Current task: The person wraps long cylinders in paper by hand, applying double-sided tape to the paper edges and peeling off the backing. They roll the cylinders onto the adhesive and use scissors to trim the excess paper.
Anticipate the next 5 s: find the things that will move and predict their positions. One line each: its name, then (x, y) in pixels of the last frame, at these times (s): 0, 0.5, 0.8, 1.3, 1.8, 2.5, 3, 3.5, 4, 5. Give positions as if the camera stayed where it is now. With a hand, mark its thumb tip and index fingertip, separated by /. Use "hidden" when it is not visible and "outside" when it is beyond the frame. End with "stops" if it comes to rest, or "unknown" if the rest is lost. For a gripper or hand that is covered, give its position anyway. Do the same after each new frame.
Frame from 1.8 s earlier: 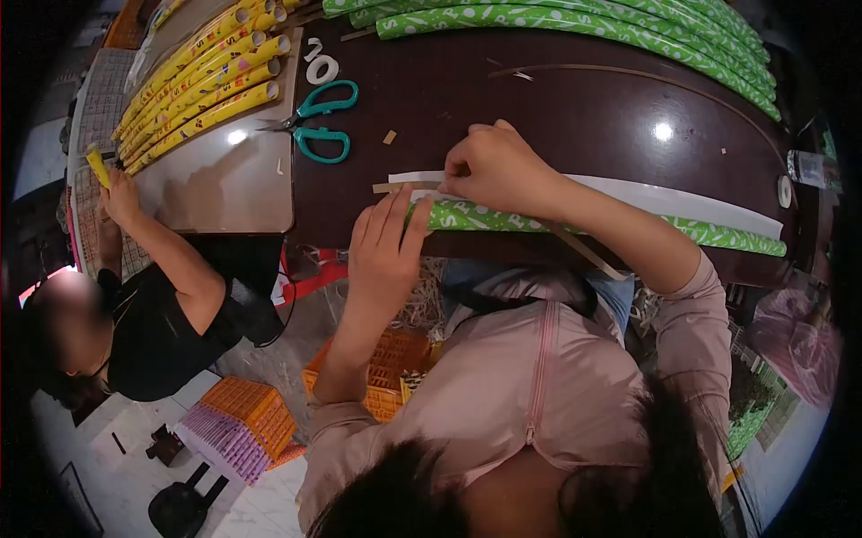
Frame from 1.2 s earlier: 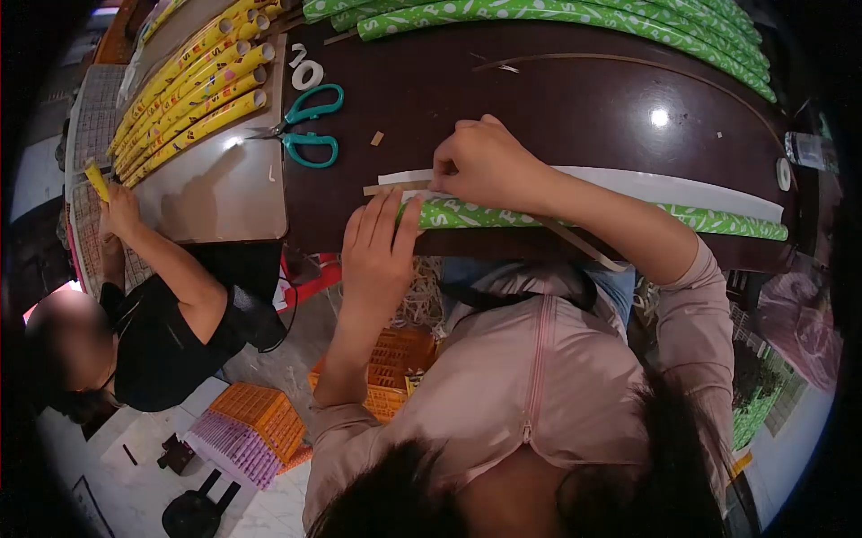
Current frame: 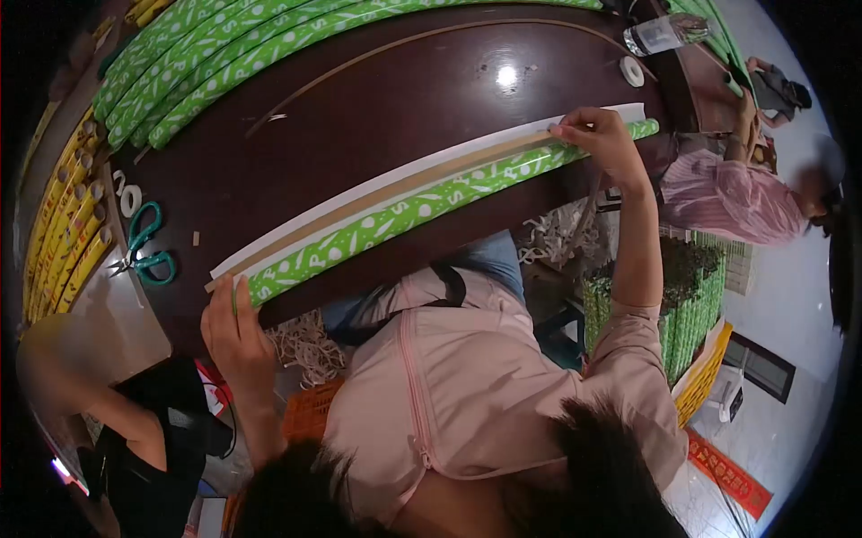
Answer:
green patterned paper-wrapped tube: (442, 196) (440, 196) (438, 195) (441, 195) (456, 190) (494, 174) (508, 175) (512, 176) (513, 176) (524, 171)
long thin brown strip: (436, 174) (437, 171) (437, 170) (436, 170) (445, 163) (488, 150) (503, 153) (504, 152) (495, 154) (517, 148)
left hand: (245, 308)/(240, 278) (246, 309)/(240, 277) (245, 308)/(239, 278) (262, 304)/(243, 268) (414, 236)/(398, 186) (507, 190)/(512, 148) (496, 201)/(499, 157) stops
right hand: (552, 129)/(557, 134) (542, 131)/(550, 133) (542, 130)/(549, 131) (539, 130)/(552, 134) (536, 130)/(552, 132) (528, 138)/(546, 136) (547, 149)/(555, 147) (647, 123)/(647, 124) (623, 119)/(627, 119) (648, 114)/(652, 106)

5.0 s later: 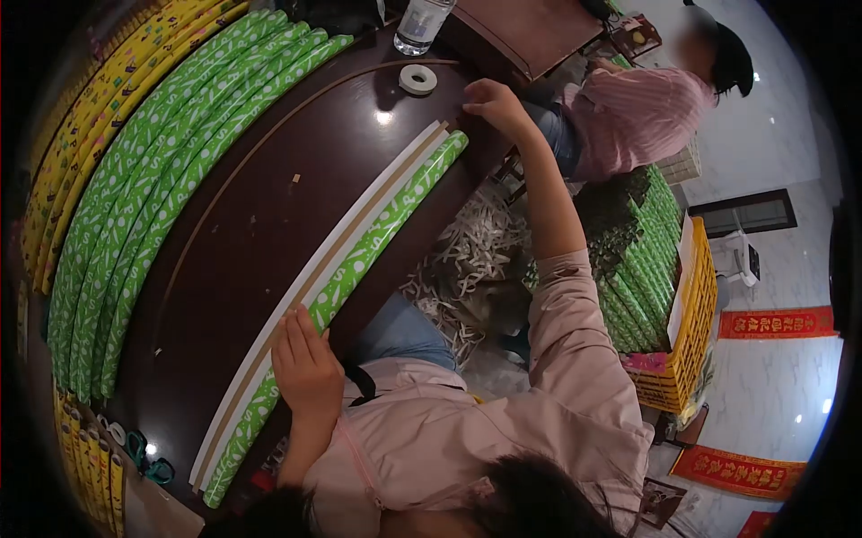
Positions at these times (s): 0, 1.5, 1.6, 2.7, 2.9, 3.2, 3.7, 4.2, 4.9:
green patterned paper-wrapped tube: (331, 293) (283, 369) (282, 372) (284, 374) (283, 376) (296, 360) (301, 357) (319, 333) (342, 304)
long thin brown strip: (312, 278) (280, 330) (275, 337) (261, 356) (266, 363) (281, 349) hidden hidden hidden
left hand: (319, 331)/(297, 305) (316, 341)/(295, 316) (318, 341)/(296, 316) (320, 348)/(302, 319) (324, 354)/(307, 324) (327, 357)/(316, 327) (287, 381)/(261, 346) (291, 376)/(280, 342) (285, 381)/(280, 341)
right hand: (460, 108)/(464, 95) (443, 107)/(439, 92) (420, 118)/(411, 103) (325, 259)/(320, 253) (334, 268)/(326, 267) (364, 290)/(333, 270) (363, 299)/(336, 296) (368, 312)/(341, 300) (429, 216)/(424, 232)

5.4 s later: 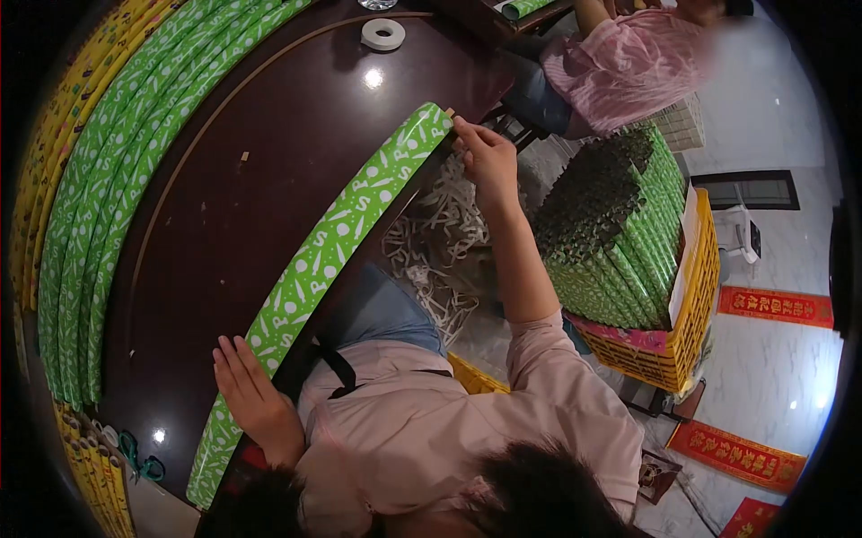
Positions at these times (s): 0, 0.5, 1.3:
right hand: (457, 120)/(452, 128) (443, 107)/(441, 113) (435, 112)/(435, 115)

